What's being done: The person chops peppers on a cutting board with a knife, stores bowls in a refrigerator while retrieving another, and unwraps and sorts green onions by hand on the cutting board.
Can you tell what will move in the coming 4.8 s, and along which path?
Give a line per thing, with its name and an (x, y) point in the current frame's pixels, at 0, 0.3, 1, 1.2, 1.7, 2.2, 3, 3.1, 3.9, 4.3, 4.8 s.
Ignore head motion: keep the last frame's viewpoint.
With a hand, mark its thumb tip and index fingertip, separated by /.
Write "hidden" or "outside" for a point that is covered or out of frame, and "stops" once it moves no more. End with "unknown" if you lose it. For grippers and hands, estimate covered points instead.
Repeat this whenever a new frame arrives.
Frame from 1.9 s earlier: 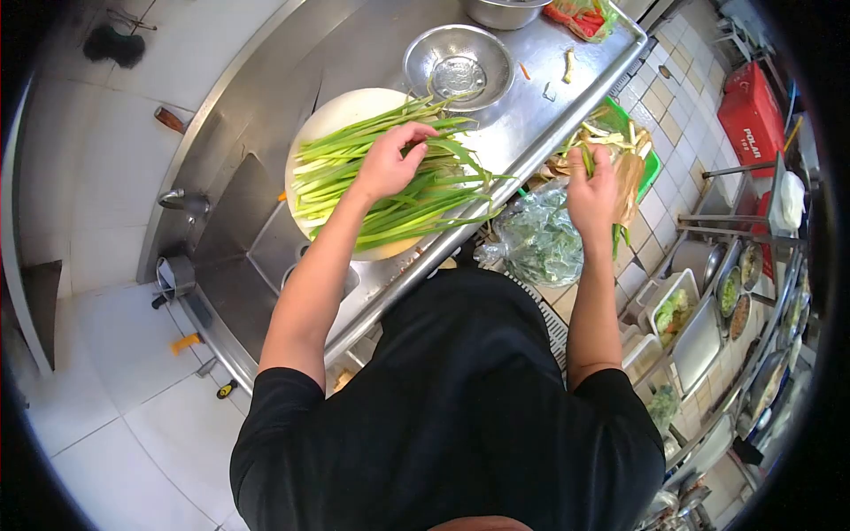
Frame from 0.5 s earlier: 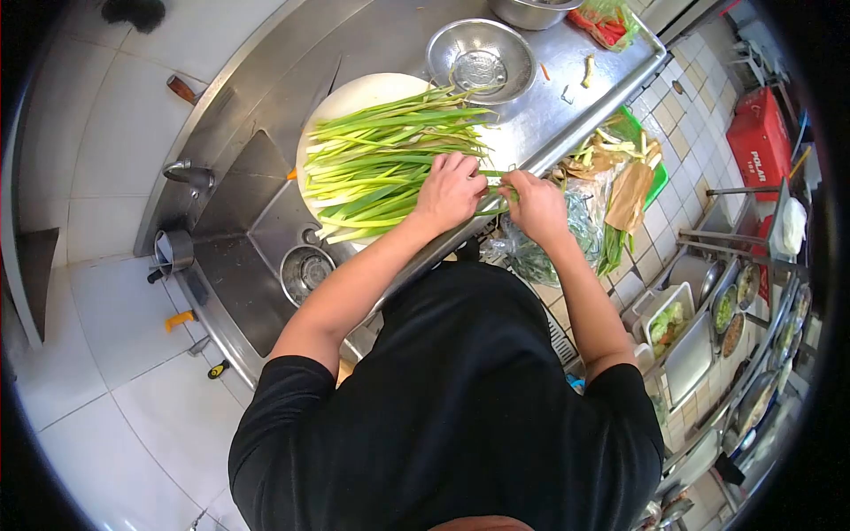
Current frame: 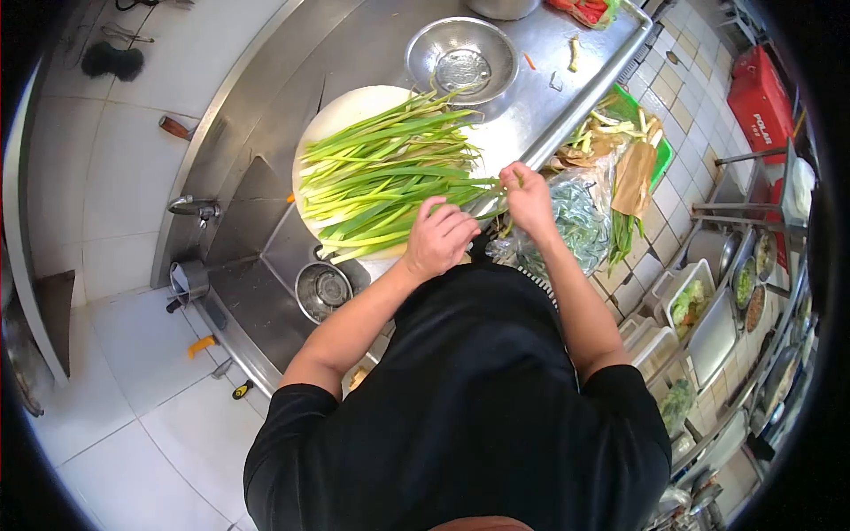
handful of wilted green onion leaves: hidden hidden hidden hidden (485, 136) hidden hidden hidden (393, 132) (429, 183) (469, 173)
left hand: (474, 234)/(474, 223) (412, 185)/(393, 159) (433, 178)/(428, 171) (429, 184)/(428, 176) (428, 180)/(424, 176) (407, 177)/(406, 168) (382, 180)/(376, 172) (375, 180)/(370, 170) (356, 153)/(364, 161) (367, 200)/(368, 189) (288, 203)/(326, 191)
right hand: (499, 171)/(500, 180) (474, 168)/(481, 159) (444, 171)/(446, 160) (440, 179)/(446, 172) (452, 141)/(466, 143) (449, 163)/(453, 159) (388, 174)/(392, 169) (392, 168)/(396, 163) (371, 140)/(385, 132) (376, 146)/(379, 167) (416, 123)/(433, 152)

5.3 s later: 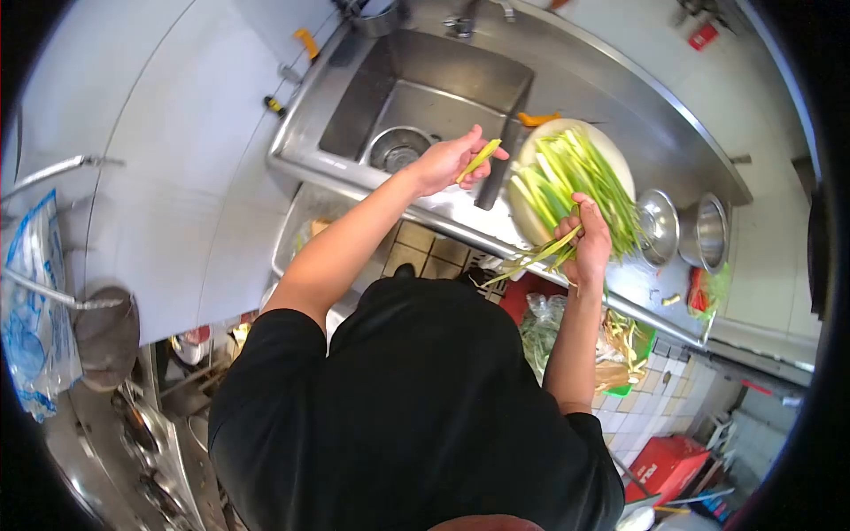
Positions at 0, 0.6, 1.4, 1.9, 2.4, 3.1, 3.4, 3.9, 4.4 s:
bunch of green onions: (574, 190) (574, 190) (574, 190) (582, 202) (591, 198) (588, 199) (599, 193) stops
handful of wilted green onion leaves: (551, 250) (309, 231) stops
thin withered onion leaf: hidden hidden hidden hidden (616, 240) (640, 244) (656, 247) (675, 239) hidden
left hand: (478, 126)/(505, 159) (263, 225)/(267, 231) (460, 214)/(461, 209) (599, 226)/(598, 225) (589, 227)/(591, 227) (594, 201)/(594, 197) (606, 223)/(616, 214) (646, 248)/(667, 225) (424, 161)/(411, 165)
right hand: (586, 201)/(574, 195) (295, 182)/(302, 191) (563, 251)/(565, 246) (610, 250)/(613, 250) (623, 253)/(623, 251) (658, 248)/(654, 247) (673, 250)/(669, 247) (702, 243)/(702, 238) (651, 279)/(649, 277)

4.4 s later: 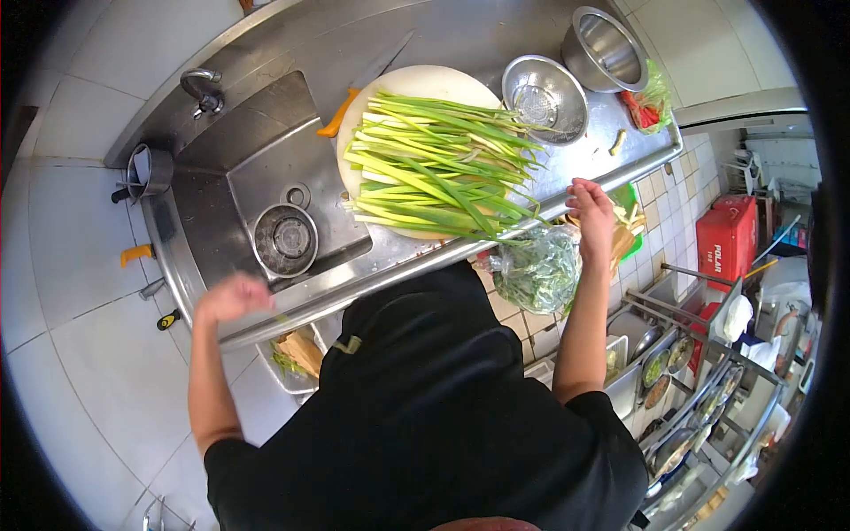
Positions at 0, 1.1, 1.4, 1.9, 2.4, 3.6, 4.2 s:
bunch of green onions: (438, 162) (436, 162) (429, 164) (417, 167) (424, 159) (440, 158) (437, 152)
pale wilted onion leaf: hidden hidden (301, 206) (283, 241) hidden hidden hidden
left hand: (272, 305)/(270, 309) (386, 154)/(400, 148) (265, 204)/(277, 200) (231, 260)/(239, 257) (261, 327)/(254, 308) (393, 152)/(392, 148) (328, 186)/(328, 180)
right hand: (577, 185)/(573, 180) (445, 169)/(446, 153) (457, 174)/(449, 161) (340, 235)/(325, 202) (411, 232)/(427, 163) (422, 223)/(433, 170) (421, 224)/(433, 172)

